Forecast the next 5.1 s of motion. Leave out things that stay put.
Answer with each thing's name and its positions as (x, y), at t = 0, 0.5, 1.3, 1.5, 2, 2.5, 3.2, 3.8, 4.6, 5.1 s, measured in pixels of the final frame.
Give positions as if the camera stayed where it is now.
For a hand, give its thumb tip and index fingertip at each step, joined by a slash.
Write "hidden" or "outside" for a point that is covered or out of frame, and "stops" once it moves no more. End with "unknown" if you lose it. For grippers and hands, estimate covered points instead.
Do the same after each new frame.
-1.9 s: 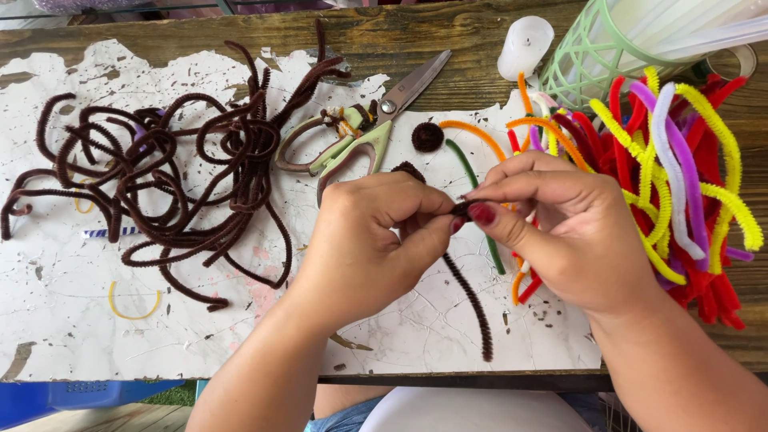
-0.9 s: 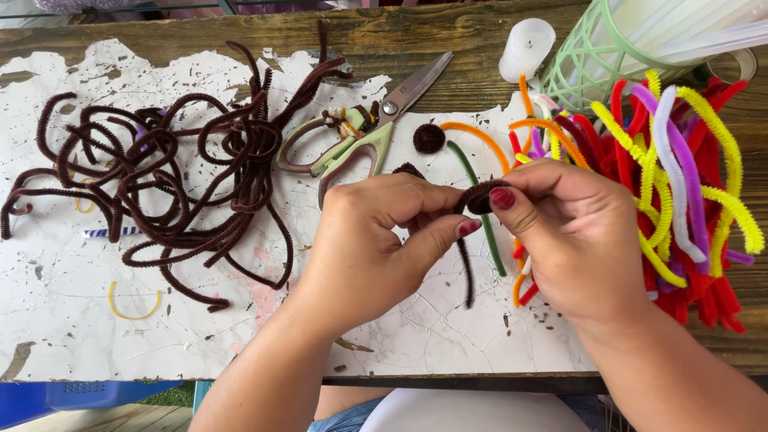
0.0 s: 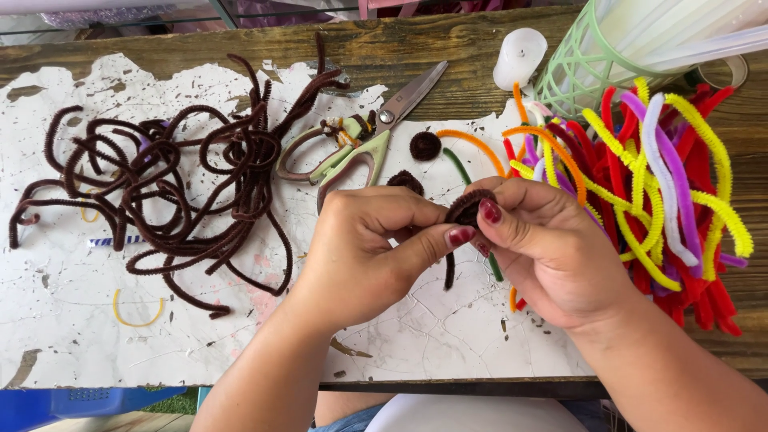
brown pipe cleaner: (468, 208) (462, 232) (478, 208) (478, 211) (466, 234) (458, 232) (471, 213) (474, 208) (470, 215) (467, 213)
left hand: (466, 231)/(457, 238) (463, 245)/(440, 264) (469, 232)/(461, 233) (475, 234)/(464, 240) (469, 249)/(458, 252) (453, 247)/(424, 264) (468, 225)/(446, 234) (461, 213)/(454, 217) (454, 210)/(455, 189) (449, 207)/(445, 205)
right hand: (484, 217)/(478, 212) (469, 232)/(464, 229) (498, 203)/(495, 195) (498, 205)/(483, 191) (471, 228)/(479, 226) (466, 228)/(456, 200) (476, 212)/(476, 212) (479, 204)/(479, 205) (473, 202)/(470, 204) (469, 205)/(474, 193)

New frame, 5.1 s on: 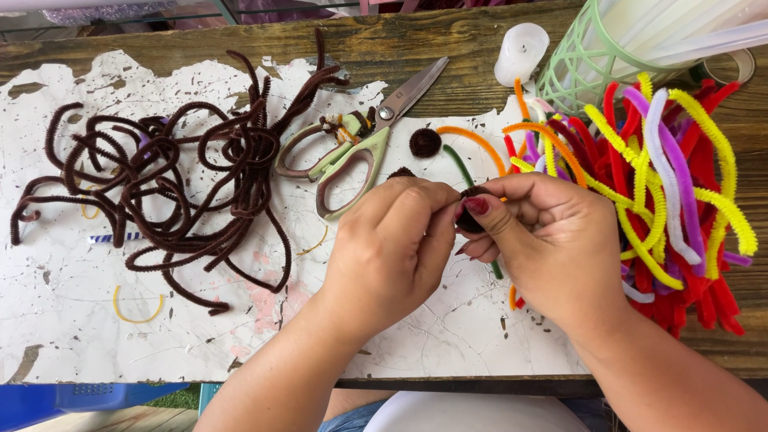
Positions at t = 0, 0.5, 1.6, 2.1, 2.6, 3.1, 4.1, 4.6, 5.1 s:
brown pipe cleaner: (470, 211) (474, 211) (484, 231) (482, 212) (493, 211) (473, 210) (464, 199) (457, 192) (430, 226)
tangled bundle of brown pipe cleaners: (190, 180) (190, 180) (190, 180) (190, 180) (190, 180) (190, 180) (190, 180) (190, 180) (167, 186)
left hand: (451, 206)/(448, 204) (458, 212)/(454, 196) (463, 243)/(463, 223) (457, 233)/(438, 236) (469, 242)/(480, 241) (468, 230)/(456, 228) (455, 212)/(450, 216) (450, 213)/(434, 174) (262, 158)/(256, 152)
right hand: (472, 203)/(477, 192) (482, 203)/(476, 193) (504, 213)/(482, 206) (492, 197)/(496, 194) (508, 191)/(500, 183) (487, 202)/(488, 196) (475, 207)/(481, 193) (465, 199)/(473, 188) (449, 215)/(436, 190)

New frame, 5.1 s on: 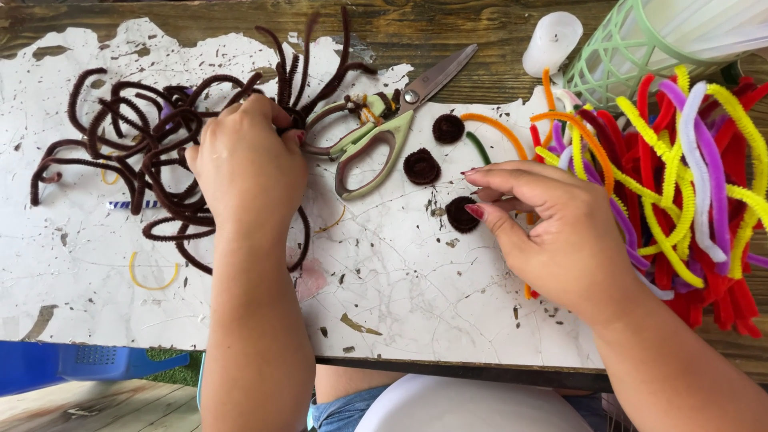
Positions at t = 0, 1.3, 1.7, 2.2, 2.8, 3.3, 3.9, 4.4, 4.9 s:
brown pipe cleaner: (462, 214) (489, 214) stops
brown pipe cleaner: hidden (478, 203) (433, 129) (518, 184) (530, 187) (490, 192) (516, 193) (484, 209) (514, 192)
tangled bundle of brown pipe cleaners: (198, 156) (222, 140) (213, 147) (225, 150) stops
left hand: (289, 136)/(284, 130) (439, 195)/(478, 193) (262, 131)/(282, 106) (478, 182)/(521, 151) (501, 200)/(504, 201) (457, 172)/(478, 175) (487, 209)/(507, 206) (454, 195)/(483, 208) (493, 200)/(498, 208)
right hand: (479, 204)/(469, 178) (489, 202)/(481, 198) (592, 128)/(592, 120) (516, 197)/(518, 170) (569, 172)/(553, 179) (492, 206)/(496, 191) (525, 192)/(524, 166) (481, 243)/(480, 235) (522, 201)/(525, 180)

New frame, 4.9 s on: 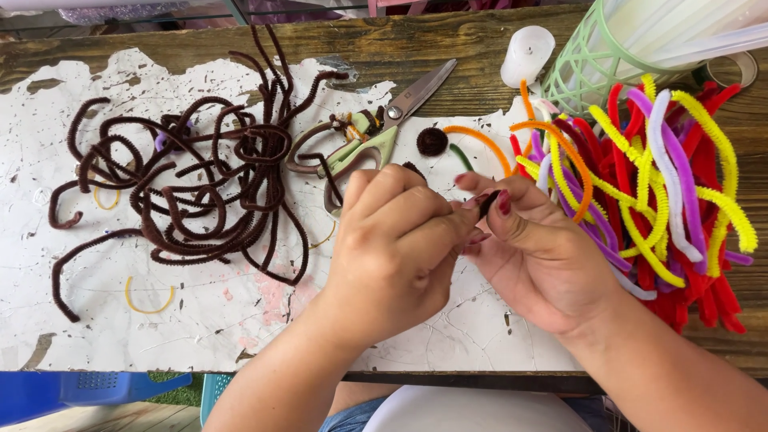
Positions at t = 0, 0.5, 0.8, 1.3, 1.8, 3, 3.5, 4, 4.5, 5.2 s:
brown pipe cleaner: (487, 204) (459, 221) (474, 214) (466, 228) (492, 220) (473, 216) (463, 228) (499, 200) (493, 196) (457, 227)
left hand: (465, 214)/(472, 221) (459, 216)/(454, 214) (461, 218)/(461, 209) (453, 234)/(458, 230) (489, 242)/(488, 233) (464, 231)/(459, 229) (451, 243)/(450, 251) (494, 225)/(499, 214) (479, 215)/(489, 207) (455, 239)/(452, 251)
right hand: (498, 211)/(499, 190) (471, 223)/(471, 219) (485, 211)/(491, 205) (477, 221)/(469, 222) (500, 235)/(500, 209) (485, 218)/(486, 212) (463, 235)/(462, 227) (511, 207)/(495, 183) (509, 201)/(506, 164) (466, 222)/(465, 215)

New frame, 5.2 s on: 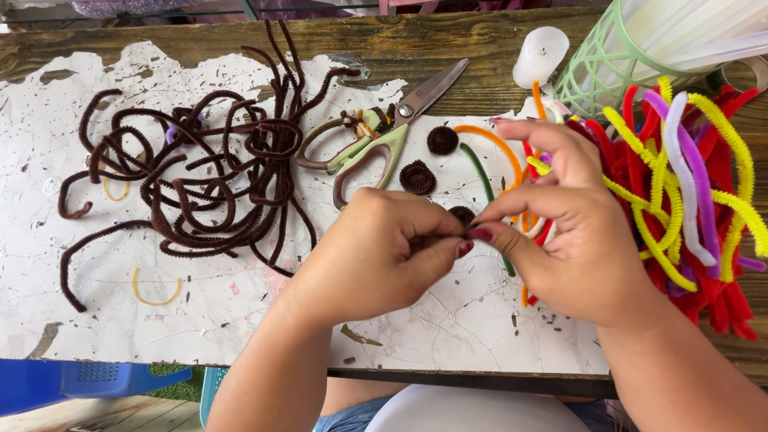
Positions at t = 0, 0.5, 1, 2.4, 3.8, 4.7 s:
brown pipe cleaner: (468, 232) (477, 222) (495, 204) (483, 212) (484, 207) (489, 207)
left hand: (465, 244)/(462, 256) (457, 237)/(457, 245) (492, 226)/(489, 222) (468, 226)/(468, 239) (469, 234)/(466, 238) (479, 230)/(486, 217)
right hand: (476, 227)/(476, 220) (491, 213)/(481, 191) (510, 208)/(510, 193) (490, 225)/(499, 224) (490, 212)/(504, 206) (498, 202)/(501, 204)

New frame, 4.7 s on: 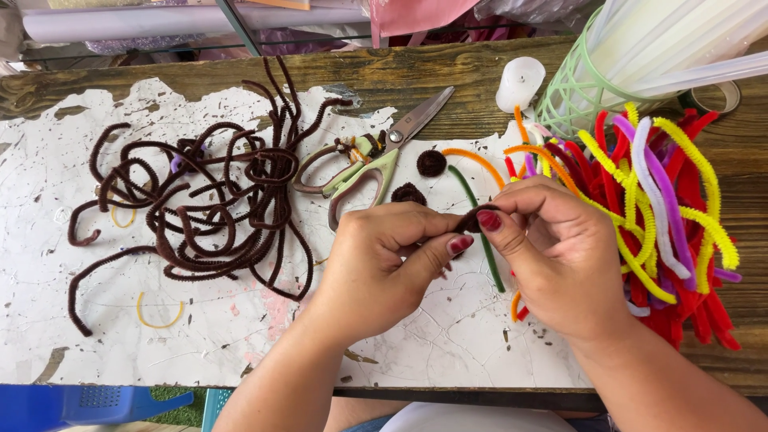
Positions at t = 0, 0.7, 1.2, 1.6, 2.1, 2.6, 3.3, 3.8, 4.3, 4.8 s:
brown pipe cleaner: (475, 218) (474, 231) (480, 224) (472, 229) (484, 212) (486, 224) (471, 228) (467, 216) (487, 208) (466, 231)
left hand: (465, 240)/(472, 228) (468, 249)/(475, 234) (463, 239)/(459, 240) (434, 225)/(457, 215) (447, 228)/(458, 220) (471, 244)/(474, 239) (463, 240)/(468, 237) (462, 226)/(457, 241) (469, 234)/(472, 220) (454, 247)/(436, 267)
right hand: (484, 214)/(488, 215) (478, 228)/(481, 224) (486, 219)/(481, 218) (462, 240)/(463, 245) (499, 211)/(496, 206) (501, 225)/(495, 207) (476, 226)/(476, 223) (477, 218)/(471, 220) (501, 199)/(499, 193) (478, 230)/(468, 198)

